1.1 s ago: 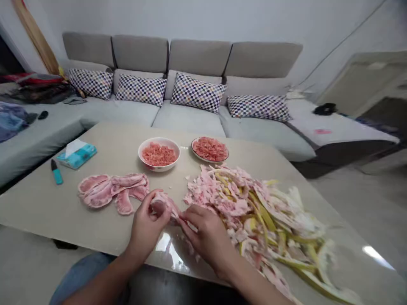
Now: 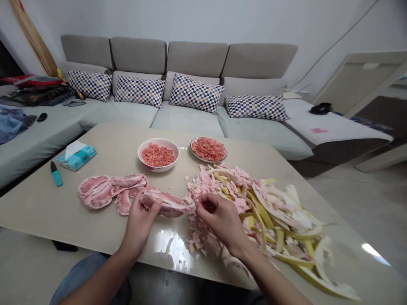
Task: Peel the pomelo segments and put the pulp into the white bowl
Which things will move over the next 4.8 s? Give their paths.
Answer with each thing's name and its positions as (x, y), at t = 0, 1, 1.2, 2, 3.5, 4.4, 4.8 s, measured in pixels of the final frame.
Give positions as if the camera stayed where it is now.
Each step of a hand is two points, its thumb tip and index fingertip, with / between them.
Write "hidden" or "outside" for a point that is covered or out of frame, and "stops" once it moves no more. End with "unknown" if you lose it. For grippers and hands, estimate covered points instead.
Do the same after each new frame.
pink pomelo segment: (164, 203) (163, 210) (162, 213) (166, 238) (176, 231) (177, 219) (178, 211)
left hand: (160, 197)/(154, 189) (161, 197)/(157, 191) (161, 197)/(156, 190) (166, 199)/(180, 217) (179, 211)/(185, 211) (182, 218)/(180, 207) (180, 219)/(179, 204)
right hand: (200, 205)/(198, 208) (187, 217)/(181, 219) (186, 221)/(182, 224) (217, 198)/(204, 191) (186, 218)/(181, 206) (182, 213)/(179, 200) (182, 222)/(179, 209)

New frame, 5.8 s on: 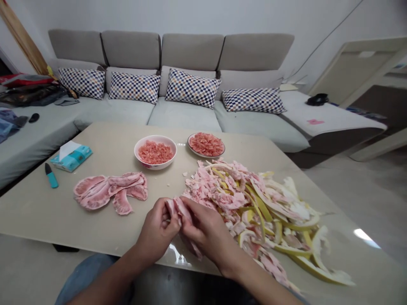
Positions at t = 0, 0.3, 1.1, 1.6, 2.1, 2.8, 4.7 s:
left hand: (178, 214)/(177, 212) (179, 211)/(178, 208) (175, 212)/(175, 209) (172, 217)/(171, 210) (172, 215)/(169, 204) (176, 221)/(179, 212) (183, 220)/(183, 206)
right hand: (183, 218)/(176, 212) (185, 216)/(177, 202) (179, 222)/(176, 215) (179, 227)/(174, 223) (180, 220)/(173, 217) (176, 217)/(173, 217) (182, 222)/(181, 213)

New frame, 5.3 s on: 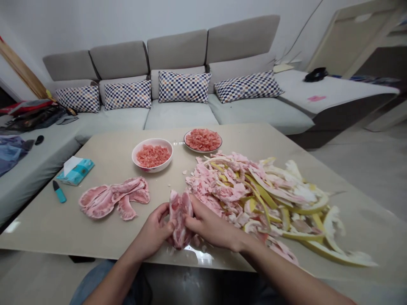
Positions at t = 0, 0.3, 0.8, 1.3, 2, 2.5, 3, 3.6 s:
pink pomelo segment: (176, 219) (164, 214) (164, 213) (156, 218) (145, 214) (171, 226) (149, 222) (153, 218)
pink pomelo segment: (186, 216) (192, 215) (186, 212) (181, 211) (198, 193) (180, 194) (164, 194) (141, 194)
left hand: (180, 218)/(182, 204) (170, 214)/(177, 213) (170, 213)/(171, 212) (171, 216)/(169, 213) (156, 208)/(155, 209) (174, 227)/(176, 223) (144, 219)/(150, 207) (145, 207)/(151, 201)
right hand: (185, 220)/(182, 212) (191, 208)/(184, 207) (180, 214)/(178, 207) (183, 210)/(174, 201) (198, 185)/(191, 190) (180, 204)/(178, 187) unknown

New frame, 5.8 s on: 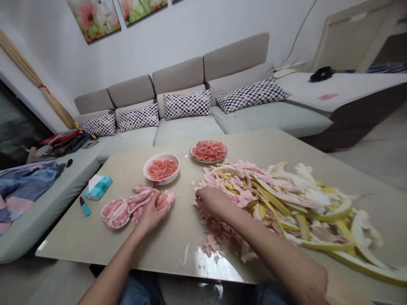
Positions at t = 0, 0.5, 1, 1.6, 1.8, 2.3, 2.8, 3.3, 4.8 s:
pink pomelo segment: (164, 201) (156, 198) (138, 195) stops
thick pink pomelo segment: (116, 213) (116, 213) (117, 214) (120, 214) (122, 214) (178, 226) (180, 235) (180, 245) (214, 231)
pink pomelo wedge: hidden hidden hidden hidden hidden (166, 230) (166, 233) (156, 238) (157, 244)
left hand: (170, 207)/(165, 193) (155, 203)/(154, 192) (133, 191)/(131, 187) unknown
right hand: (199, 200)/(199, 202) (194, 205)/(191, 207) (198, 211)/(193, 212) (191, 217)/(187, 216) (165, 224)/(165, 208) (180, 222)/(180, 214) (182, 233)/(180, 223) (182, 242)/(176, 231) (204, 224)/(195, 225)

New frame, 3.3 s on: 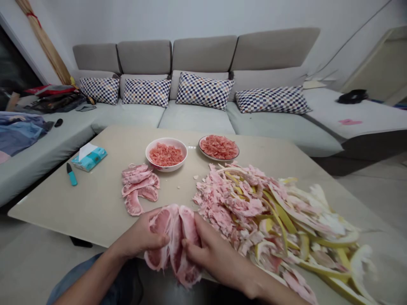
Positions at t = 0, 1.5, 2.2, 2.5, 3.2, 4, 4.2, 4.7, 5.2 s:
thick pink pomelo segment: (178, 241) (224, 240) (213, 210) (200, 228) (198, 235) (201, 247) (206, 252) (219, 240) (217, 240)
pink pomelo wedge: (160, 237) (161, 243) (162, 212) (180, 227) hidden hidden hidden (185, 224) (185, 224)
slim pink pomelo segment: hidden hidden hidden hidden hidden (187, 245) (182, 244) (168, 215) (118, 184)
left hand: (172, 240)/(179, 214) (162, 239)/(176, 215) (160, 207)/(161, 198) (179, 215)/(178, 201) (196, 230)/(197, 216) (192, 220)/(201, 220) (189, 215)/(196, 218) (172, 200)/(174, 196) (121, 175)/(122, 172)
right hand: (186, 244)/(179, 228) (217, 229)/(203, 226) (212, 205)/(214, 207) (202, 225)/(200, 218) (197, 220)/(197, 210) (199, 215)/(196, 220) (204, 211)/(197, 214) (216, 197)/(202, 195) (215, 196)/(203, 194)

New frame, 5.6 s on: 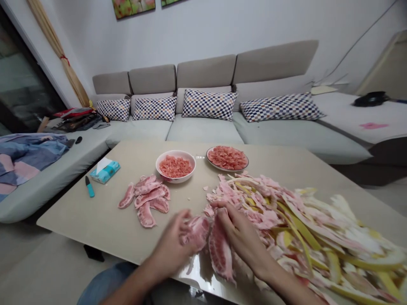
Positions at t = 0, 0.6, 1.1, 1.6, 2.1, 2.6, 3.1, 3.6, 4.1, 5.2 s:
thick pink pomelo segment: (220, 247) (200, 224) (197, 223) (206, 223) (205, 225) (200, 233) (193, 230) (198, 229) (194, 223) (187, 218)
left hand: (197, 234)/(188, 208) (205, 234)/(201, 213) (195, 219)/(194, 214) (203, 238)/(194, 226) (200, 235)/(198, 210) (202, 237)/(197, 204) (201, 239)/(186, 202) (209, 245)/(187, 198) (210, 245)/(181, 197) (185, 211)/(171, 190)
right hand: (220, 209)/(211, 204) (211, 215)/(207, 206) (205, 254)/(197, 205) (210, 213)/(208, 221) (208, 234)/(207, 198) (210, 230)/(204, 199) (207, 232)/(200, 230) (214, 229)/(207, 224) (213, 236)/(212, 241) (245, 205)/(241, 207)

